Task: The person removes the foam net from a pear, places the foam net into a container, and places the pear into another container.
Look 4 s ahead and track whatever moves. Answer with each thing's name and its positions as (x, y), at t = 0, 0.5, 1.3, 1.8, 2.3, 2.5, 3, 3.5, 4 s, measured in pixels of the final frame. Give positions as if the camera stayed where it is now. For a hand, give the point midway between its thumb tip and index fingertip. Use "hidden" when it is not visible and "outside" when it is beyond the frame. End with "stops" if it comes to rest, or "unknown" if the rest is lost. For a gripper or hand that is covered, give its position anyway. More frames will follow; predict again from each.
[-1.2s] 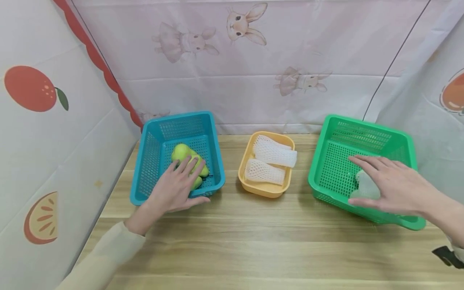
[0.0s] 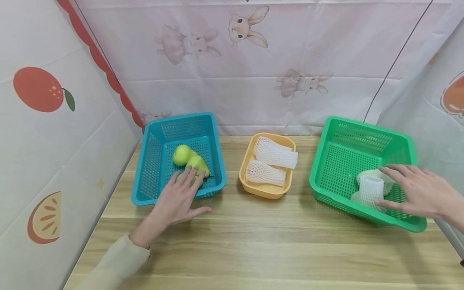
green pear: (368, 201) (368, 201) (368, 201) (367, 201) (365, 199) (363, 198) (361, 193) (361, 183) (357, 175)
white foam net: (371, 193) (371, 193) (367, 193) (363, 195) (359, 196) (357, 196) (355, 192) (354, 183) (350, 175)
right hand: (373, 187) (371, 193) (373, 202) (371, 201) (357, 194) (353, 192) (353, 190) (354, 182) (352, 174)

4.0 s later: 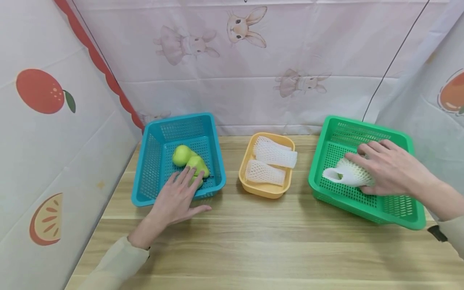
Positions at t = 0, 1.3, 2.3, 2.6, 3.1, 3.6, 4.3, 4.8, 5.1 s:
green pear: (356, 173) (319, 192) (280, 214) (275, 220) (273, 223) (273, 226) (272, 225) (271, 220) (267, 215)
white foam net: (349, 173) (312, 190) (275, 212) (271, 217) (270, 220) (271, 222) (270, 222) (270, 218) (268, 215)
right hand: (350, 173) (308, 190) (274, 212) (269, 217) (269, 222) (270, 224) (269, 224) (269, 219) (266, 215)

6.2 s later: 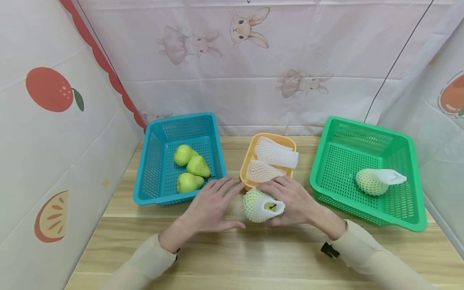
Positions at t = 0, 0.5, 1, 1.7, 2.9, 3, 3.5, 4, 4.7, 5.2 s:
green pear: (258, 206) (257, 206) (256, 206) (255, 209) (245, 205) (245, 205) (248, 207) (253, 208) (256, 204) (260, 202)
white foam net: (262, 207) (261, 207) (262, 207) (264, 210) (253, 204) (252, 204) (253, 208) (256, 210) (261, 207) (265, 204)
left hand: (241, 204) (248, 205) (251, 205) (249, 208) (239, 207) (239, 207) (246, 205) (251, 206) (252, 203) (245, 200)

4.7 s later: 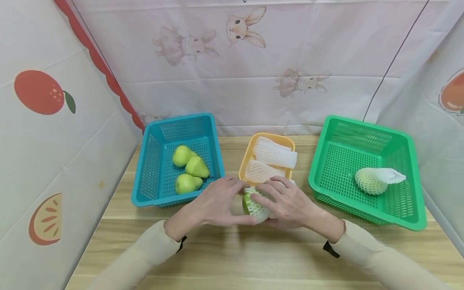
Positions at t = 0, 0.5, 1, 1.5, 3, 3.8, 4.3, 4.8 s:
green pear: (254, 205) (258, 203) (258, 202) (256, 201) (249, 199) (238, 198) (231, 199) (227, 199)
white foam net: (259, 208) (263, 205) (264, 204) (263, 203) (267, 199) (277, 184) (278, 173) (270, 169)
left hand: (250, 204) (243, 201) (242, 201) (246, 200) (242, 199) (229, 198) (222, 201) (218, 201)
right hand: (252, 208) (256, 205) (257, 201) (256, 200) (260, 197) (271, 184) (268, 174) (259, 170)

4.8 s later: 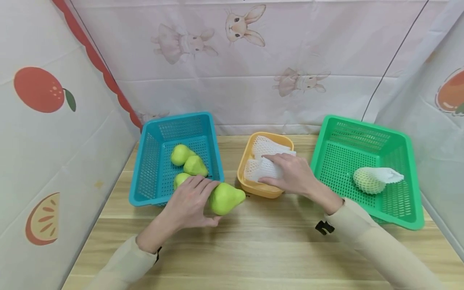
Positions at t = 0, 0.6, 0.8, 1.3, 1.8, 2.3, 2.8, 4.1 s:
green pear: (225, 198) (225, 199) (225, 198) (222, 197) (216, 194) (209, 189) (194, 181) (167, 165)
white foam net: (269, 168) (256, 167) (254, 169) (256, 173) (258, 174) (262, 175) stops
left hand: (217, 201) (216, 201) (215, 201) (213, 200) (207, 196) (199, 190) (185, 183) (159, 167)
right hand: (258, 170) (248, 167) (247, 168) (249, 173) (254, 175) (266, 180) (276, 187) (296, 194)

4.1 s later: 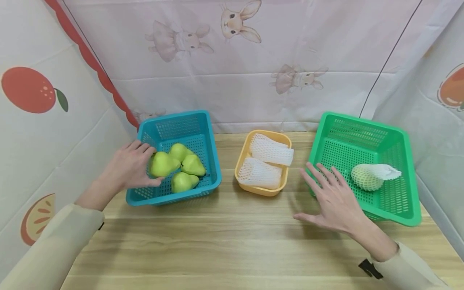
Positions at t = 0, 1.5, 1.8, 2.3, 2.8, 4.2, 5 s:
green pear: (164, 164) (166, 170) (166, 172) (165, 176) (164, 177) hidden (159, 177)
left hand: (155, 167) (159, 171) (159, 172) (156, 177) (156, 177) (188, 176) (201, 184)

